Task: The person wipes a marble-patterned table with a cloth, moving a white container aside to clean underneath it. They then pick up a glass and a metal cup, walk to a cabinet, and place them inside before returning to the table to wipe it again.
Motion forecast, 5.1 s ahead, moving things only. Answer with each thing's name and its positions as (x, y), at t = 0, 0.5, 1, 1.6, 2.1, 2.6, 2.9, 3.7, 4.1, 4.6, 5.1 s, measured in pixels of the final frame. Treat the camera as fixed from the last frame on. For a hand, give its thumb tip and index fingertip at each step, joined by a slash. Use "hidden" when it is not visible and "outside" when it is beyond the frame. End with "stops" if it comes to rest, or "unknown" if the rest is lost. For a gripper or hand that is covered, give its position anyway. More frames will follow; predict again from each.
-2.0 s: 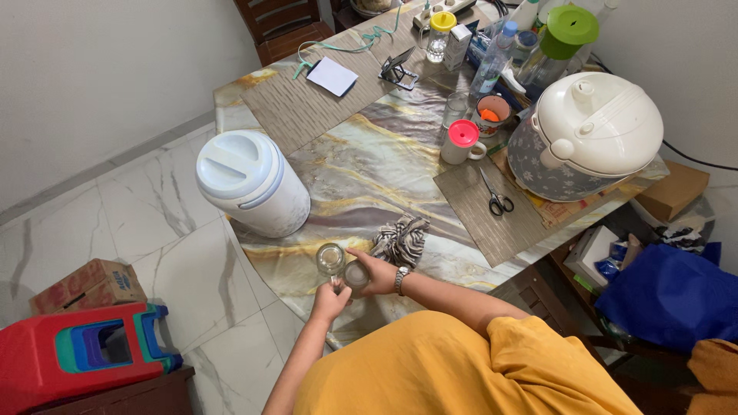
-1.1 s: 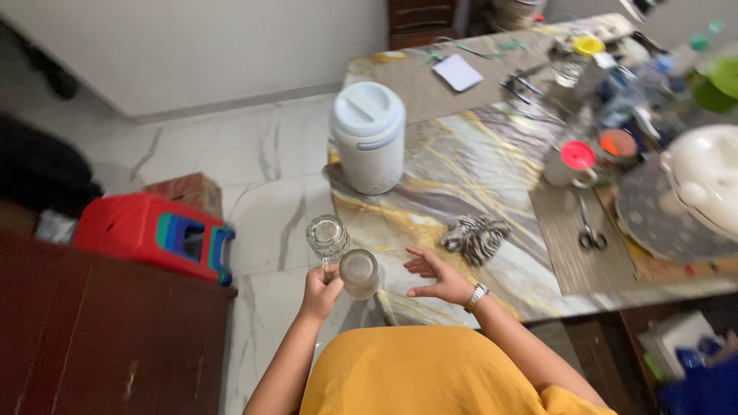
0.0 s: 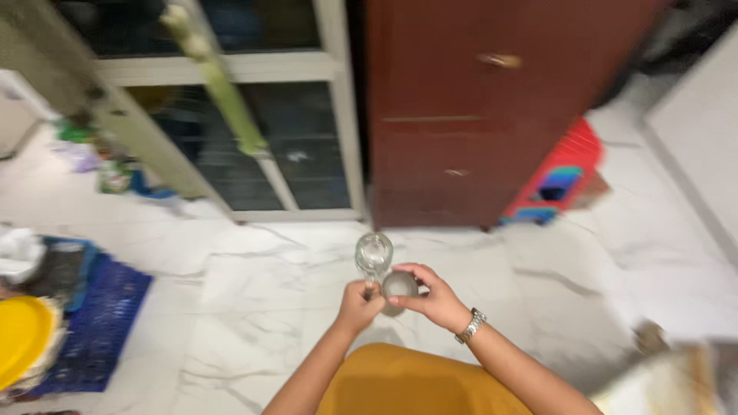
clear glass mug: (374, 254) (265, 238) (213, 214) (131, 210) (102, 204) (91, 217) (100, 209) (133, 191) (142, 191) (146, 191) (162, 185)
grey metallic-looking cup: (399, 288) (297, 259) (254, 222) (174, 215) (148, 207) (139, 215) (147, 210) (166, 207) (168, 211) (171, 211) (189, 201)
aluminium-framed frosted glass cabinet door: (208, 148) (208, 148) (208, 148) (208, 148) (208, 148) (208, 148) (208, 148) (246, 137) (216, 161) (127, 151) (127, 151)
aluminium-framed frosted glass cabinet door: (306, 144) (306, 144) (306, 144) (306, 144) (325, 119) (327, 126) (332, 132) (258, 104) (258, 104) (317, 144) (335, 154)
left hand: (380, 300)/(369, 306) (288, 273)/(279, 282) (243, 239)/(236, 245) (162, 231)/(153, 235) (138, 221)/(131, 225) (131, 226)/(125, 231) (137, 222)/(133, 226) (150, 217)/(143, 218) (150, 219)/(142, 221) (154, 219)/(142, 221) (175, 210)/(165, 213)
right hand: (396, 305)/(395, 275) (300, 249)/(290, 238) (270, 178)/(268, 180) (269, 156)/(263, 145) (280, 159)/(290, 159) (279, 171)/(286, 173) (282, 199)/(289, 201) (264, 103)/(272, 99) (203, 156)/(214, 151) (284, 182)/(303, 172) (294, 188)/(314, 183)

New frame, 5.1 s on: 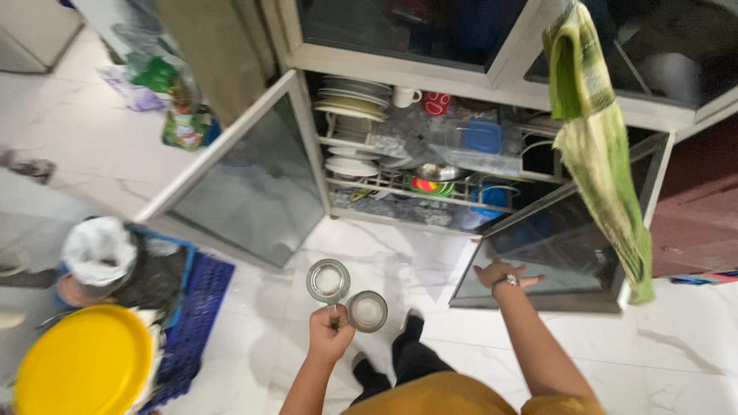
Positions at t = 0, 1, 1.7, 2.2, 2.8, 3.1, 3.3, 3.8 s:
clear glass mug: (327, 281) (394, 99) hidden hidden hidden hidden hidden hidden
grey metallic-looking cup: (367, 311) (424, 120) (425, 87) (414, 81) hidden hidden hidden hidden
aluminium-framed frosted glass cabinet door: (559, 242) (534, 212) stops
left hand: (349, 324)/(338, 330) (402, 110)/(401, 128) (385, 58)/(386, 83) (396, 61)/(393, 53) (387, 88)/(381, 81) (340, 155)/(330, 139) (278, 198)/(260, 178) (185, 220)/(147, 210)
right hand: (472, 268)/(493, 258) (413, 129)/(428, 97) (418, 97)/(436, 68) (411, 84)/(418, 67) (411, 86)/(416, 78) (396, 85)/(421, 63) (403, 107)/(431, 83) (562, 173)/(616, 102)

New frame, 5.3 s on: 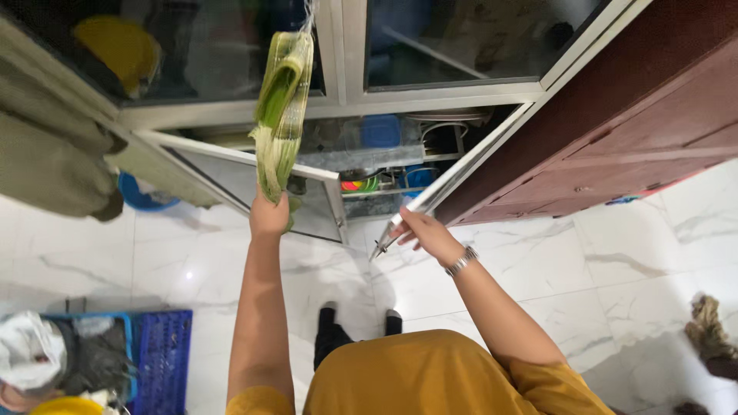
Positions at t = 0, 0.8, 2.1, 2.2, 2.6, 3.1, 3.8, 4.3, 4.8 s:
aluminium-framed frosted glass cabinet door: (254, 188) (289, 171) hidden hidden hidden hidden hidden hidden hidden
aluminium-framed frosted glass cabinet door: (450, 184) (456, 144) hidden hidden hidden hidden hidden hidden hidden
left hand: (283, 194)/(267, 177) (320, 175)/(308, 163) outside outside outside outside outside outside outside
right hand: (405, 210)/(399, 229) (383, 129)/(379, 132) outside outside outside outside outside outside outside

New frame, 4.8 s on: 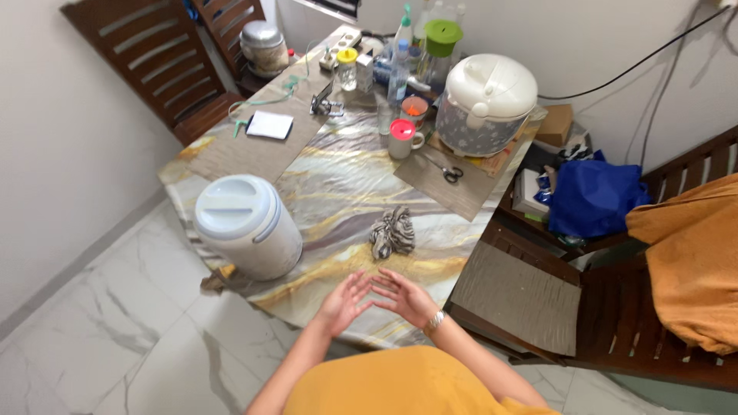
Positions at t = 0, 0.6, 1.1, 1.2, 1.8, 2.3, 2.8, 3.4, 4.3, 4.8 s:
clear plastic bottle with blue cap: (399, 74) (399, 74) (399, 74) (399, 74) (399, 74) (399, 74) (399, 74) (399, 74) (401, 86) (387, 62)
left hand: (347, 278)/(362, 273) (272, 276)/(294, 271) (274, 279)/(295, 281) (282, 276)/(303, 278) (357, 264)/(373, 265) (362, 255)/(377, 256) (363, 238)/(374, 234) (377, 213)/(387, 207) (342, 235)/(351, 228) (338, 232)/(343, 226)
right hand: (395, 276)/(378, 271) (321, 271)/(307, 265) (333, 280)/(324, 270) (345, 279)/(335, 269) (427, 262)/(412, 255) (441, 263)/(427, 256) (434, 220)/(425, 215) (420, 80)/(421, 79) (402, 57)/(408, 43) (402, 34)/(404, 14)

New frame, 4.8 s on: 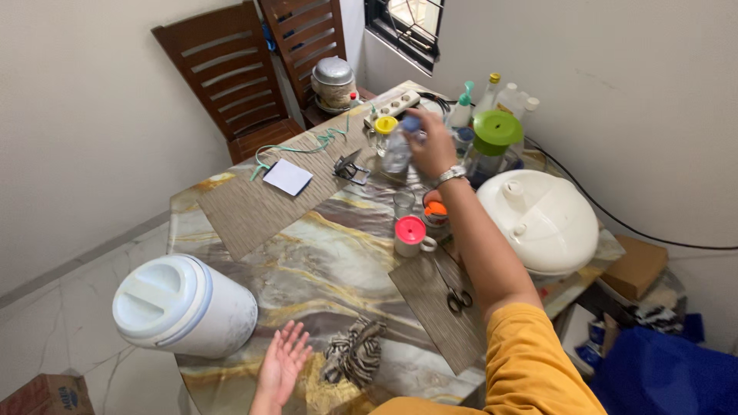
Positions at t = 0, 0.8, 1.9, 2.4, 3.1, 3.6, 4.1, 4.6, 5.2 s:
clear plastic bottle with blue cap: (399, 150) (321, 368) (300, 376) (289, 375) (286, 369) (284, 354) (304, 337) (311, 329) (278, 387)
left hand: (277, 334)/(292, 323) (331, 395)/(311, 353) (313, 400)/(289, 370) (293, 403)/(272, 373) (296, 387)/(265, 363) (301, 361)/(268, 346) (319, 336)/(285, 320) (326, 327)/(297, 309) (291, 410)/(242, 379)
right hand: (406, 136)/(412, 114) (333, 371)/(314, 358) (339, 367)/(340, 362) (376, 361)/(371, 352) (395, 336)/(388, 324) (463, 207)/(456, 193) (509, 115)/(504, 109) (457, 149)/(452, 140) outside/(250, 386)

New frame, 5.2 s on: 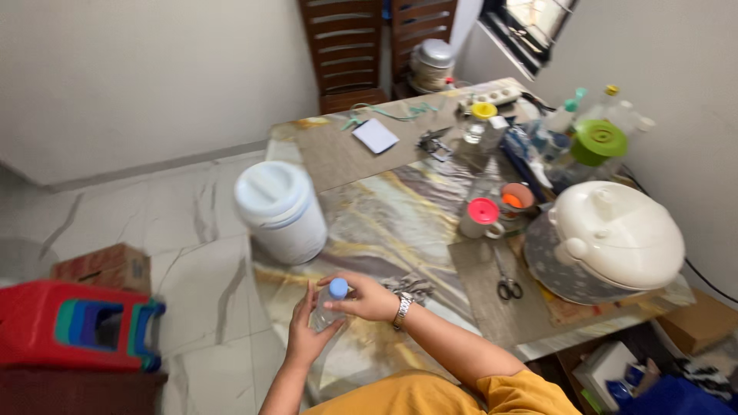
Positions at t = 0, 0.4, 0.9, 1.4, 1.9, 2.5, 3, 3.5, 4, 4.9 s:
clear plastic bottle with blue cap: (327, 305) (222, 348) (135, 333) (132, 229) (169, 120) (222, 86) (239, 55) (258, 69) (285, 53) (313, 92)
left hand: (341, 321)/(308, 282) (237, 379)/(218, 353) (144, 372)/(138, 344) (124, 302)/(124, 286) (122, 221)/(123, 216) (166, 110)/(176, 112) (197, 65)/(206, 74) (258, 62)/(267, 71) (304, 64)/(311, 73) (335, 116)/(340, 119)
right hand: (328, 308)/(320, 283) (213, 327)/(217, 313) (113, 296)/(126, 285) (130, 200)/(145, 196) (163, 103)/(178, 102) (222, 77)/(234, 77) (243, 49)/(254, 48) (270, 63)/(279, 64) (288, 53)/(297, 54) (307, 94)/(312, 89)

